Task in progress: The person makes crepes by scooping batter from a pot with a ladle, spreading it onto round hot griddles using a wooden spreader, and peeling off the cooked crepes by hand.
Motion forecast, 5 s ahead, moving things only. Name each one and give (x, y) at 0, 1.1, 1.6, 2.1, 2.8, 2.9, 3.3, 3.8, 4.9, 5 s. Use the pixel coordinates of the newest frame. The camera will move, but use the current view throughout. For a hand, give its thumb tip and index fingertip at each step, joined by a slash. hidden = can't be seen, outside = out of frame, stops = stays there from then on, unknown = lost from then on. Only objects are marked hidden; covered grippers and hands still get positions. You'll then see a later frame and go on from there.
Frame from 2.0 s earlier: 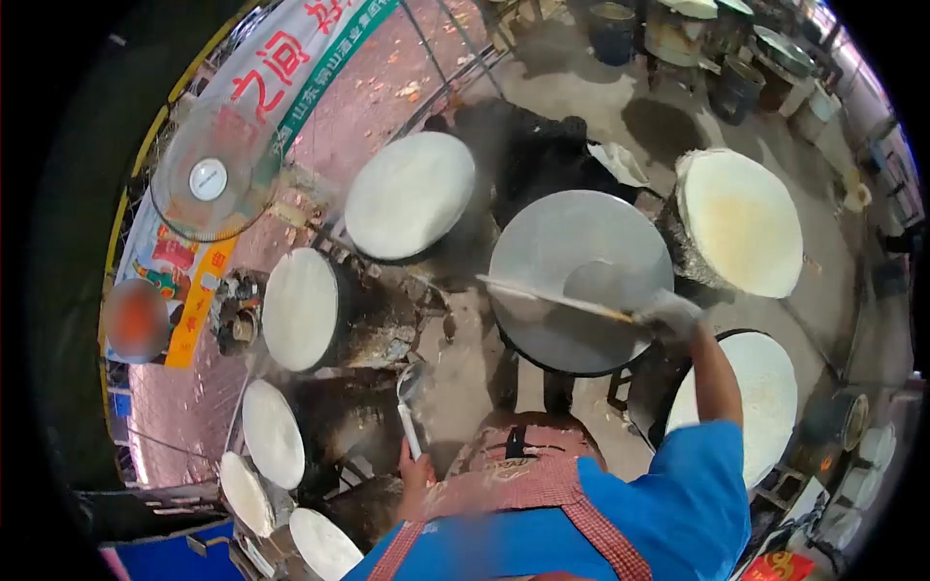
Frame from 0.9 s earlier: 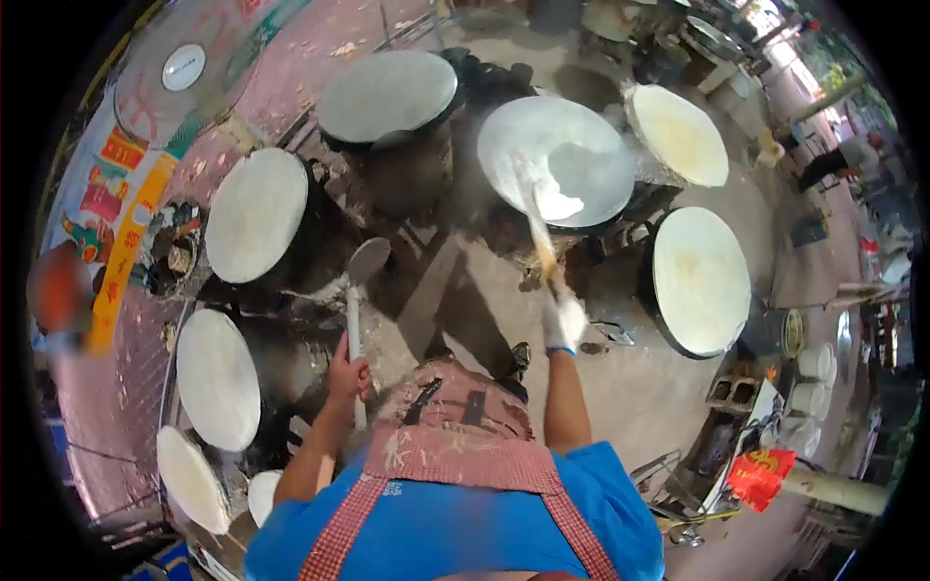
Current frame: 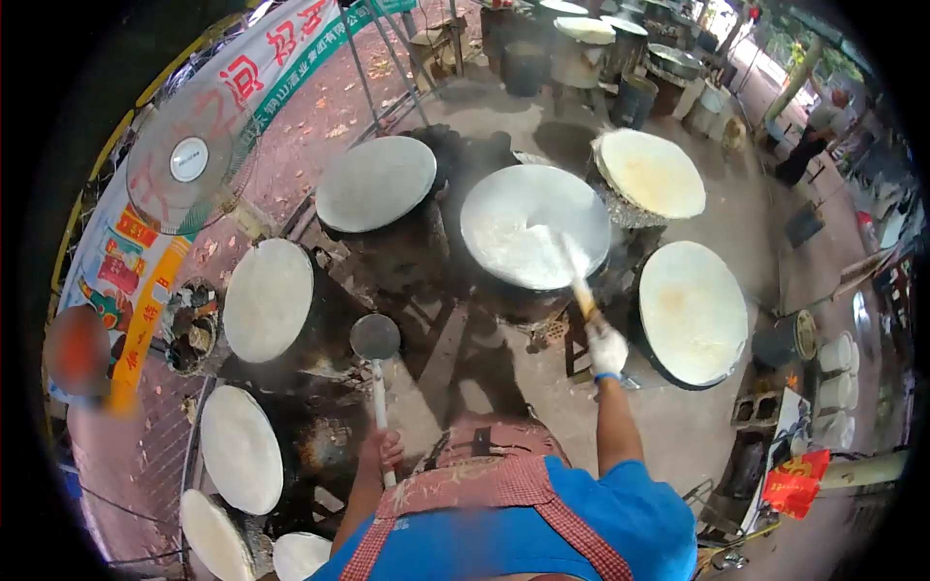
metal ladle with white handle: (378, 385) (427, 371) (399, 363) (448, 265) (452, 303) (437, 305) (378, 407) (345, 475) (375, 499) (378, 515)
long wooden spreader: (578, 283) (554, 250) (606, 221) (588, 262) (502, 267) (482, 267) (383, 274) (351, 288) (190, 336) (172, 354)
pale thin crepe: (269, 299) (269, 299) (269, 299) (269, 299) (269, 299) (269, 299) (269, 299) (269, 299) (220, 298) (198, 310)
left hand: (376, 423)/(383, 426) (424, 403)/(418, 414) (398, 389)/(397, 393) (446, 284)/(437, 294) (451, 313)/(458, 313) (436, 316)/(447, 315) (386, 422)/(393, 419) (353, 488)/(357, 479) (390, 504)/(402, 510) (395, 519)/(408, 524)
right hand: (582, 321)/(586, 316) (566, 269)/(567, 269) (607, 273)/(606, 271) (604, 289)/(609, 285) (547, 333)/(557, 310) (531, 333)/(539, 309) (443, 296)/(449, 294) (402, 295)/(406, 283) (208, 265)/(204, 259) (176, 280)/(172, 278)

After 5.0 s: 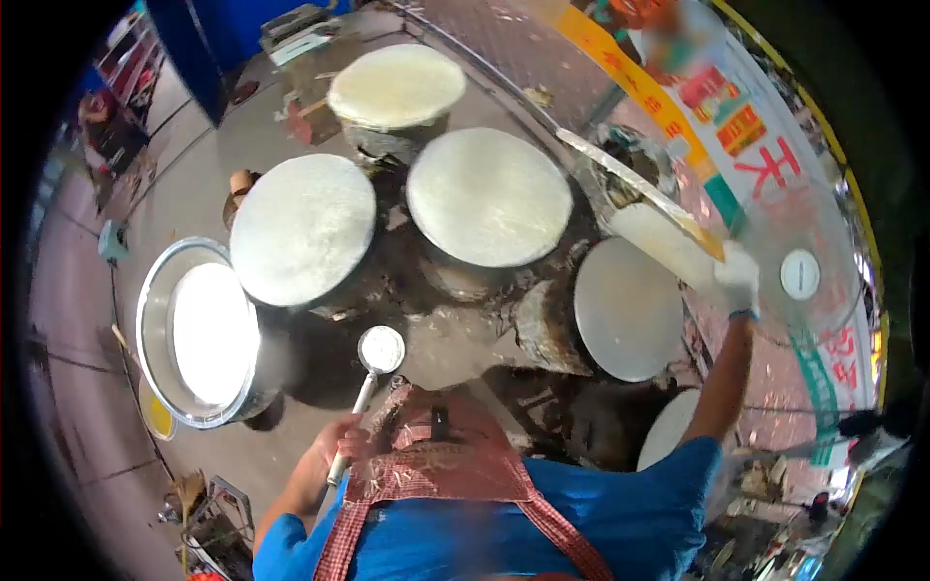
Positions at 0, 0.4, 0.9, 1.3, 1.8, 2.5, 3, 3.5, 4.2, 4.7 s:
metal ladle with white handle: (365, 394) (308, 389) (300, 367) (297, 360) (208, 385) (205, 397) hidden (98, 339) (622, 338) (662, 284)
long wooden spreader: (642, 192) (479, 72) outside (460, 59) (233, 220) (224, 370) (105, 299) (180, 320) (649, 429) (705, 368)
pale thin crepe: (668, 247) (575, 159) (402, 62) (398, 89) stops
left hand: (355, 412)/(347, 430) (306, 414)/(309, 410) (307, 388)/(313, 408) (304, 383)/(308, 369) (220, 406)/(217, 391) (205, 388)/(206, 396) (53, 388)/(55, 376) (104, 374)/(107, 359) (603, 347)/(602, 348) (629, 293)/(651, 279)
right hand: (718, 258)/(721, 249) (528, 68)/(535, 61) (465, 21)/(465, 22) (443, 93)/(445, 99) (277, 202)/(283, 189) (241, 373)/(255, 362) (145, 332)/(149, 317) (234, 385)/(246, 378) (618, 495)/(619, 496) (655, 416)/(661, 410)

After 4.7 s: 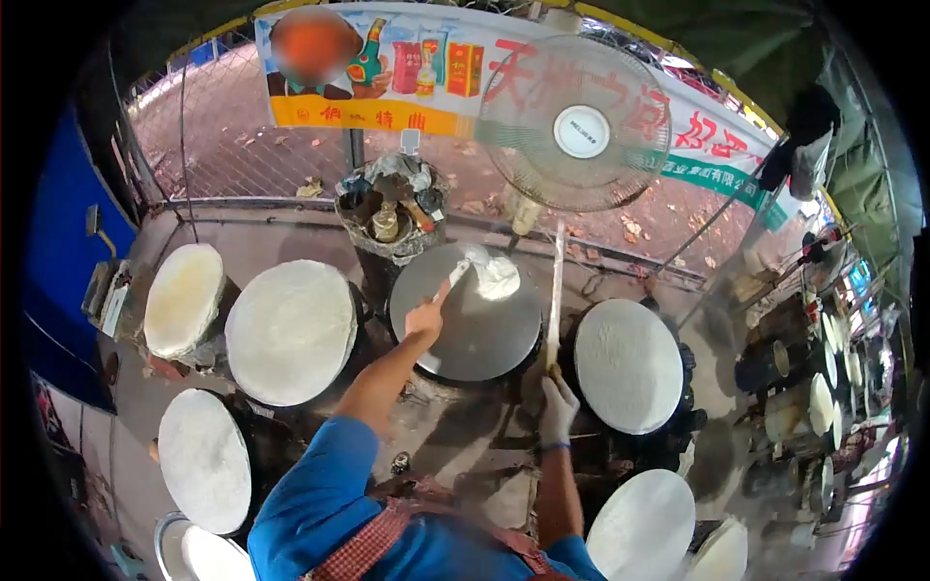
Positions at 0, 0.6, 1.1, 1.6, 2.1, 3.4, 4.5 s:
metal ladle with white handle: (456, 275) (373, 344) (367, 356) (372, 358) (358, 412) (329, 471) (290, 507)
long wooden spreader: (557, 301) (524, 323) (463, 298) (494, 284) (466, 315) (468, 337) (489, 391)
left hand: (436, 308)/(444, 280) (362, 393)/(356, 362) (355, 406)/(353, 373) (370, 410)/(360, 378) (376, 459)/(353, 443) (346, 511)/(327, 494) (299, 548)/(288, 517)
right hand: (549, 381)/(553, 369) (514, 365)/(514, 361) (495, 357)/(494, 352) (527, 327)/(523, 330) (528, 337)/(524, 340) (542, 332)/(547, 335) (487, 441)/(492, 441)

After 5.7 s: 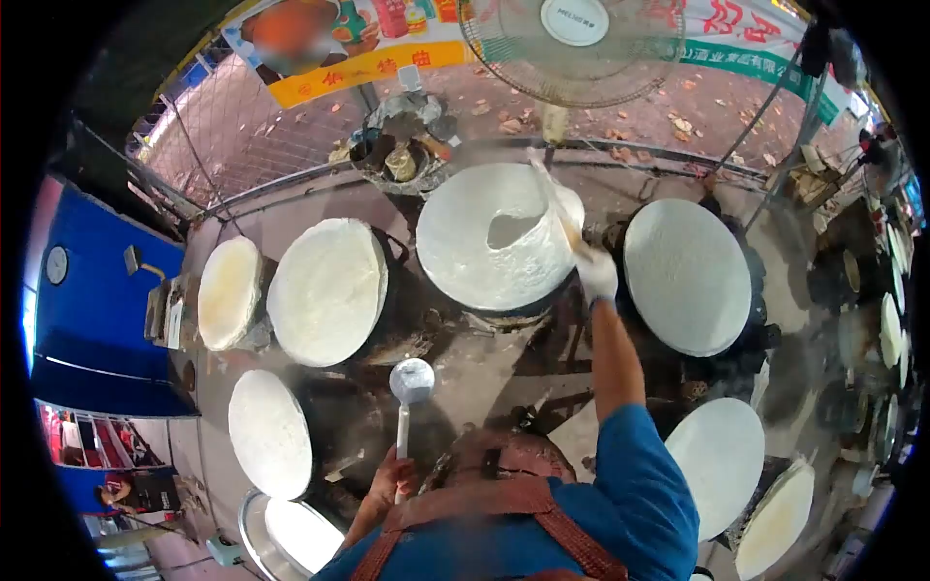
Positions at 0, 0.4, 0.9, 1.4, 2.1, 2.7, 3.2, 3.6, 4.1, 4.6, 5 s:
metal ladle with white handle: (404, 424) (384, 419) (370, 395) (418, 289) (425, 392) (473, 529) (543, 539) (526, 505) (553, 546) (534, 567) outside
long wooden spreader: (559, 206) (556, 267) (567, 239) (572, 261) (513, 339) (592, 517) (681, 572) outside hidden (779, 564) (479, 529)
thin crepe with golden spots: outside outside outside outside outside outside outside outside (786, 546) (777, 520) (777, 520)
left hand: (406, 463)/(406, 449) (388, 454)/(384, 445) (369, 420)/(363, 433) (432, 309)/(422, 309) (418, 397)/(418, 409) (462, 524)/(470, 537) (523, 533)/(532, 549) (513, 503)/(521, 511) (539, 546)/(551, 555) (516, 574)/outside outside
right hand: (580, 256)/(580, 248) (561, 300)/(553, 300) (578, 279)/(580, 276) (590, 329)/(598, 320) (530, 439)/(548, 425) (569, 572)/(578, 572) outside unknown

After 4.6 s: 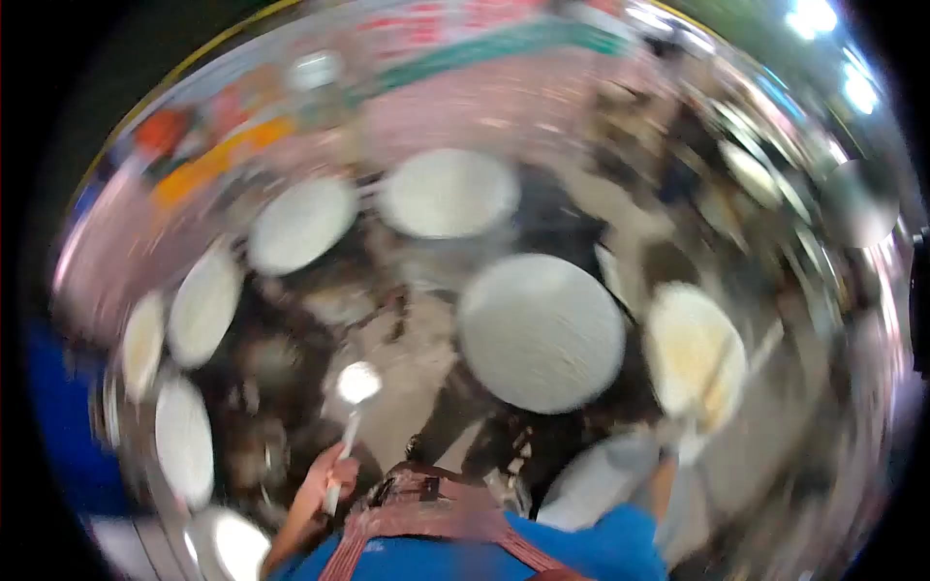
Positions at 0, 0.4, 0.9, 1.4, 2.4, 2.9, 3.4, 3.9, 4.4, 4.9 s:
metal ladle with white handle: (350, 430) (271, 555) outside outside (256, 566) (614, 567) (655, 515) (524, 510) (510, 509) (481, 518)
long wooden spreader: (727, 381) (288, 393) outside outside (337, 573) outside (635, 566) (651, 572) (625, 540) (667, 563)
left hand: (338, 443)/(349, 449) (282, 565)/(285, 566) outside outside (256, 568)/(258, 578) outside/(600, 565) (609, 523)/(644, 512) (479, 527)/(504, 506) (466, 537)/(486, 511) (451, 551)/(462, 520)
right hand: (691, 415)/(703, 424) (349, 424)/(356, 418) (237, 572)/(238, 563) outside outside outside outside outside outside outside

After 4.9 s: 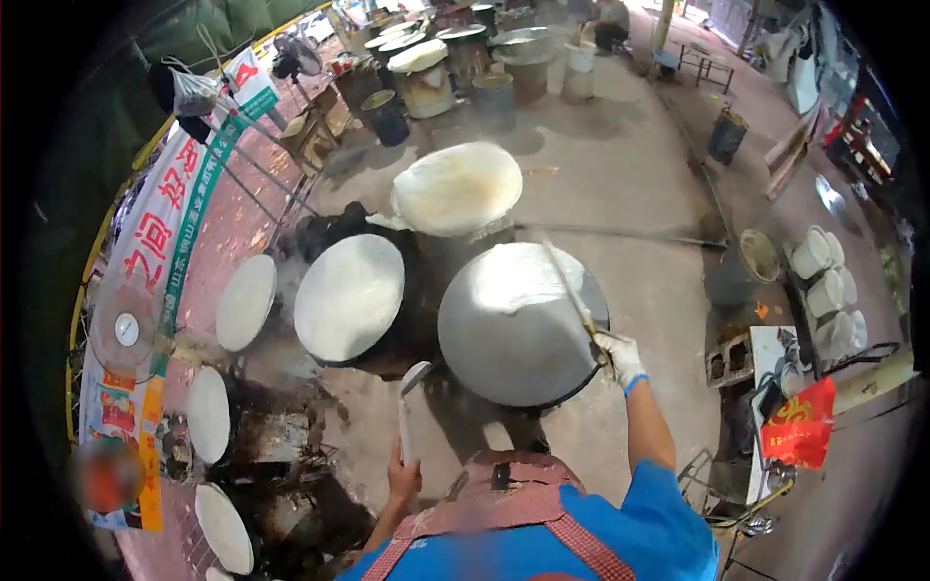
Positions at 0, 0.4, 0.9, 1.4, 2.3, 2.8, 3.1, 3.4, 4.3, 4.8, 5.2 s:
metal ladle with white handle: (404, 421) (400, 457) (401, 467) (400, 483) (387, 511) (358, 512) (360, 521) (360, 522) (423, 494) (421, 499) (398, 503)
long wooden spreader: (573, 295) (529, 291) (515, 336) (519, 345) (540, 371) (468, 416) (522, 405) (558, 403) (541, 399) (564, 349) (533, 397)
left hand: (417, 463)/(400, 437) (421, 492)/(402, 471) (423, 498)/(402, 481) (426, 510)/(400, 495) (409, 534)/(385, 519) (371, 542)/(357, 520) (372, 546)/(365, 527) (366, 550)/(365, 533) (422, 524)/(416, 534) (426, 529)/(420, 541) (399, 520)/(393, 531)
right hand: (598, 341)/(595, 338) (580, 323)/(577, 324) (582, 353)/(582, 357) (598, 345)/(596, 347) (622, 367)/(622, 368) (494, 474)/(504, 462) (531, 473)/(539, 464) (562, 461)/(568, 458) (581, 452)/(594, 443) (575, 374)/(577, 368) (545, 430)/(545, 424)

